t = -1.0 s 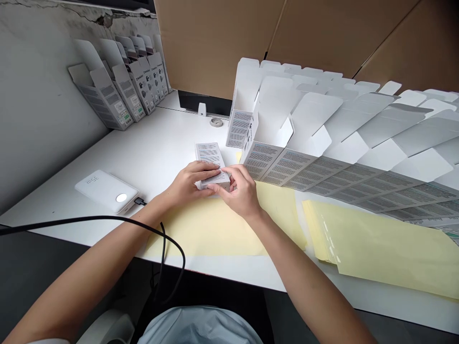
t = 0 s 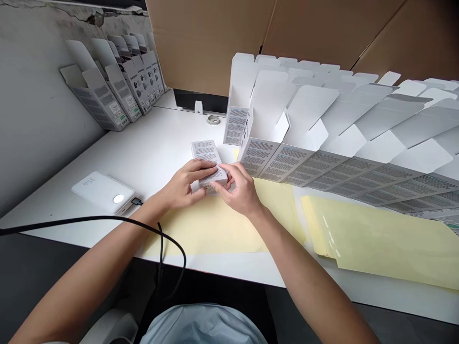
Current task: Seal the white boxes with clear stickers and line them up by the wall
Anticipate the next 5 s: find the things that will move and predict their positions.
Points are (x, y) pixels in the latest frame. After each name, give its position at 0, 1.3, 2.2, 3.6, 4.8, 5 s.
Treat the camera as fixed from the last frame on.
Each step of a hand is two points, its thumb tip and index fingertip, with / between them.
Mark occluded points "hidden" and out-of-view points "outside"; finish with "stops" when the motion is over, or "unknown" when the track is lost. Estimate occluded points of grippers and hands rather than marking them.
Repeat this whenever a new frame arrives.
white printed carton: (208, 164) (208, 164) (204, 165) (203, 165) (211, 150) (221, 139)
right hand: (214, 182)/(216, 168) (214, 178)/(218, 161) (215, 172)/(222, 162) (213, 176)/(214, 171) (225, 176)/(219, 171) (230, 178)/(226, 169)

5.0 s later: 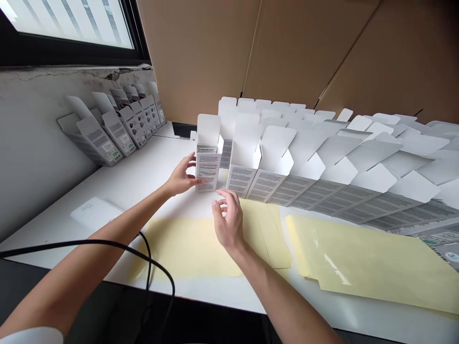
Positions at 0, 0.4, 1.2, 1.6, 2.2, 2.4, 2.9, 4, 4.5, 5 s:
white printed carton: (207, 169) (223, 153) stops
white printed carton: (93, 139) (93, 139) (92, 137) (142, 171) (190, 192) stops
yellow sticker backing sheet: (197, 247) (197, 247) (197, 247) (197, 247) (197, 247) (197, 247) (204, 251) (212, 272) (213, 270) (216, 274)
right hand: (216, 201)/(214, 192) (211, 206)/(206, 199) (212, 206)/(206, 200) (235, 204)/(228, 204) (252, 251)/(267, 230) (251, 253)/(263, 226) (274, 254)/(274, 234) (236, 248)/(243, 254) (232, 244)/(239, 252) (229, 249)/(238, 258)

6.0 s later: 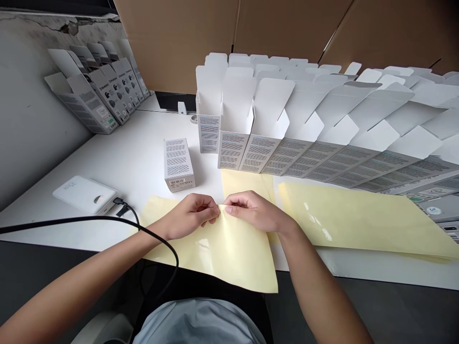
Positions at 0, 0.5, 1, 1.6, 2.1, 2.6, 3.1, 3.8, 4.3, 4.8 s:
yellow sticker backing sheet: (212, 239) (203, 226) stops
left hand: (223, 211)/(214, 222) (201, 202)/(203, 207) (202, 210)/(205, 213) (184, 189)/(187, 161) (189, 181)/(193, 162) stops
right hand: (224, 208)/(231, 220) (231, 187)/(232, 194) (219, 206)/(224, 214) (207, 186)/(206, 194) (184, 170)/(190, 178) (186, 172)/(189, 179) (183, 171)/(187, 178) (183, 173)/(188, 181) (183, 173)/(187, 183) (185, 174)/(186, 170)

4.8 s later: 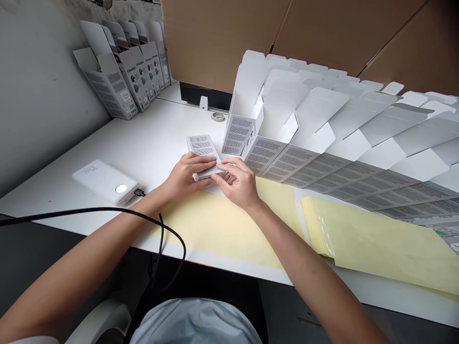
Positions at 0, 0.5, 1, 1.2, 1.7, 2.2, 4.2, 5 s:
white printed carton: (205, 158) (206, 157) (206, 158) (206, 158) (205, 158) (204, 159) (215, 154) (240, 134)
left hand: (216, 181)/(219, 164) (217, 181)/(219, 164) (216, 178)/(219, 163) (216, 179)/(219, 163) (216, 180)/(217, 157) (214, 180)/(217, 156) (217, 161)/(212, 153) (181, 120)/(175, 116)
right hand: (213, 175)/(213, 170) (212, 173)/(217, 173) (209, 172)/(217, 164) (207, 171)/(217, 163) (213, 166)/(215, 164) (210, 166)/(214, 163) (228, 185)/(232, 168) (240, 206)/(246, 192)

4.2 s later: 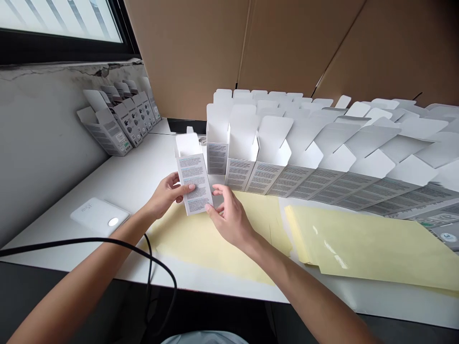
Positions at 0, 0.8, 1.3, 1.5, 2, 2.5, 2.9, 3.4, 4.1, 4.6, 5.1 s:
white printed carton: (194, 180) (216, 159) stops
white printed carton: (107, 132) (107, 132) (110, 129) (116, 140) (161, 188) (180, 189) stops
left hand: (196, 186)/(195, 178) (166, 153)/(162, 150) (109, 130)/(104, 128) (107, 131)/(102, 133) (171, 154)/(164, 161) (189, 160)/(183, 162) (219, 250)/(212, 246) (224, 255)/(209, 246) (233, 243)/(221, 241) (226, 234)/(219, 244) (226, 238)/(221, 246)
right hand: (209, 206)/(211, 189) (228, 223)/(232, 209) (231, 227)/(233, 208) (231, 229)/(232, 211) (229, 235)/(229, 217) (245, 233)/(248, 216) (240, 223)/(247, 217) (244, 238)/(242, 230) (230, 236)/(233, 231) (228, 236)/(233, 231) (231, 239)/(235, 235)

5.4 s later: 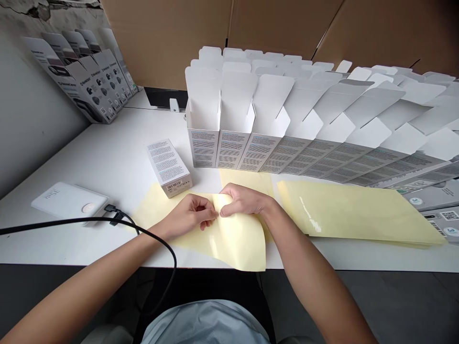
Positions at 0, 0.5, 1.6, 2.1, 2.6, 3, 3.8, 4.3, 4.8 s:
left hand: (220, 215)/(213, 223) (217, 216)/(213, 223) (218, 216)/(214, 222) (200, 196)/(203, 197) (199, 196)/(207, 196) (175, 187)/(176, 179) (179, 186)/(182, 169) stops
right hand: (223, 216)/(226, 214) (223, 216)/(221, 214) (225, 216)/(231, 212) (226, 180)/(229, 186) (216, 190)/(219, 198) (219, 188)/(220, 195) (176, 181)/(177, 187) stops

